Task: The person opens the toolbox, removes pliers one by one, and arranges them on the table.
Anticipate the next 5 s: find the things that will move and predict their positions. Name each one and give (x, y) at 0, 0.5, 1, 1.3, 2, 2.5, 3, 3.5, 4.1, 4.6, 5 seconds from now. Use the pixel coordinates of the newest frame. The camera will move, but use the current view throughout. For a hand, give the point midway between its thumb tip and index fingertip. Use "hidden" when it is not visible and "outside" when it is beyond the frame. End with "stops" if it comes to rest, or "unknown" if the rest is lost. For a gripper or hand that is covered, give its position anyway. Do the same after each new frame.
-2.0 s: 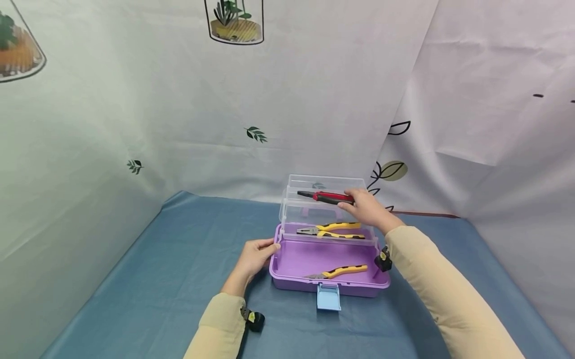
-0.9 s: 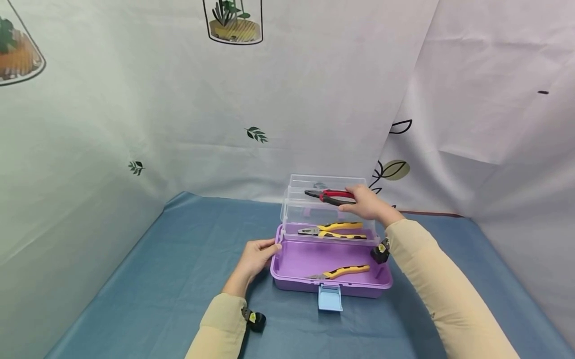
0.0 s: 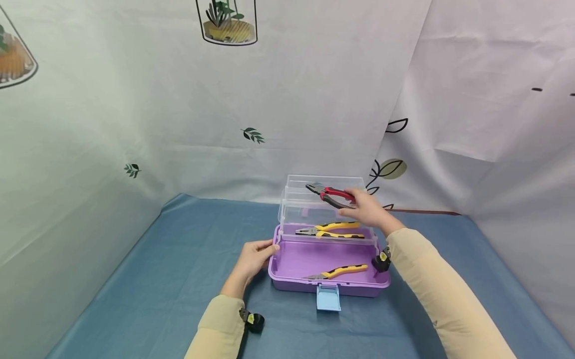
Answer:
red and black pliers: (331, 194) (334, 194) (342, 196) (351, 198) (364, 208) (378, 213) (386, 215) (394, 214) (399, 216) (403, 218) (405, 220)
right hand: (339, 201) (341, 200) (350, 202) (360, 203) (375, 217) (386, 224) (395, 225) (403, 225) (409, 226) (412, 228) (414, 230)

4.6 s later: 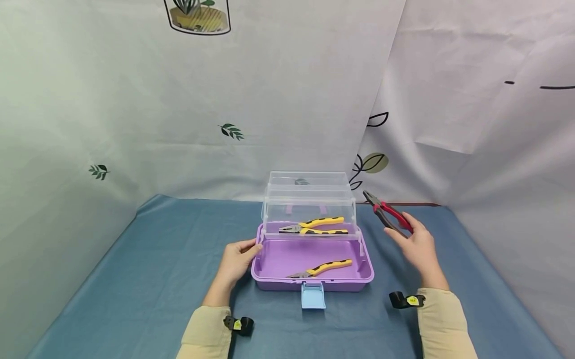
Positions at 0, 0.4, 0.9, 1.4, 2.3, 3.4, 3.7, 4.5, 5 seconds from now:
red and black pliers: (385, 212) (388, 214) (389, 217) (390, 222) (391, 230) (388, 235) (387, 235) (382, 239) (380, 240)
right hand: (394, 222) (396, 223) (397, 226) (398, 231) (398, 238) (396, 245) (395, 248) (392, 255) (390, 258)

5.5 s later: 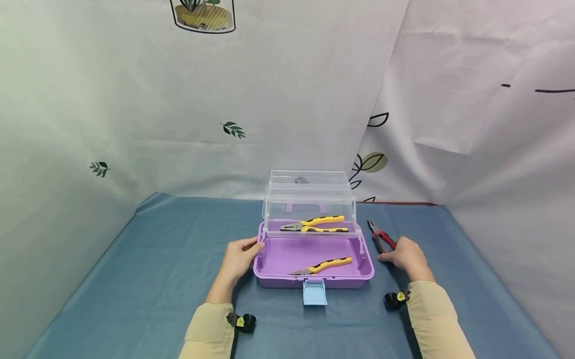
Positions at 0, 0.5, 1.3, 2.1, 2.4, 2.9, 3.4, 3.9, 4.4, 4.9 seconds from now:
red and black pliers: (381, 237) (382, 239) (379, 240) (373, 242) (372, 256) stops
right hand: (387, 259) (387, 259) (388, 259) (379, 240) (373, 235) (367, 231) (358, 227) (350, 227) (344, 226) (334, 226)

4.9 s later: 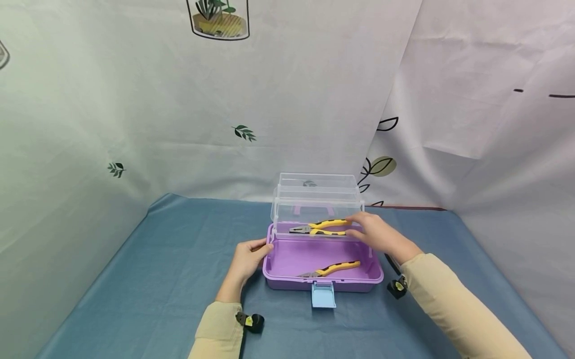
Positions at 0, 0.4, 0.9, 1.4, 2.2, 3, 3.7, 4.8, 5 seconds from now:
right hand: (343, 229) (340, 230) (337, 230) (333, 225) (332, 226) (334, 234) (332, 230) stops

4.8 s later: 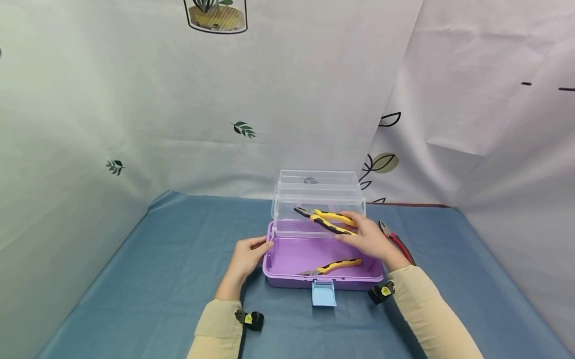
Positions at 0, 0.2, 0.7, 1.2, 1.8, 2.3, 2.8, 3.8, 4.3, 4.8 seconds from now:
yellow and black combination pliers: (325, 219) (325, 218) (327, 216) (328, 213) (329, 212) (331, 209) (336, 207) (353, 208) (363, 212) (373, 215)
right hand: (334, 226) (335, 226) (336, 224) (337, 223) (339, 222) (339, 220) (345, 218) (362, 219) (372, 223) (383, 226)

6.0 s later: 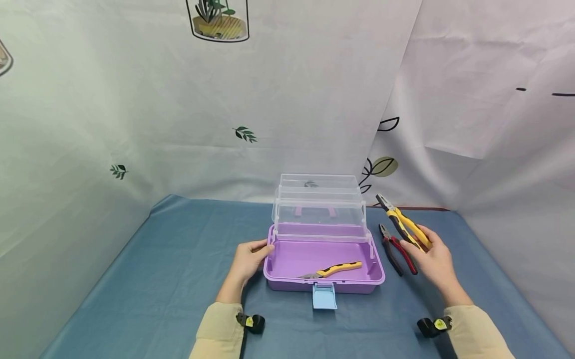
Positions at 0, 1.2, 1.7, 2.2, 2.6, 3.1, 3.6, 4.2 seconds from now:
yellow and black combination pliers: (401, 220) (415, 226) (417, 228) (419, 229) (419, 232) (419, 234) (419, 236) (416, 240)
right hand: (411, 234) (424, 239) (426, 242) (428, 244) (428, 245) (429, 247) (429, 249) (425, 252)

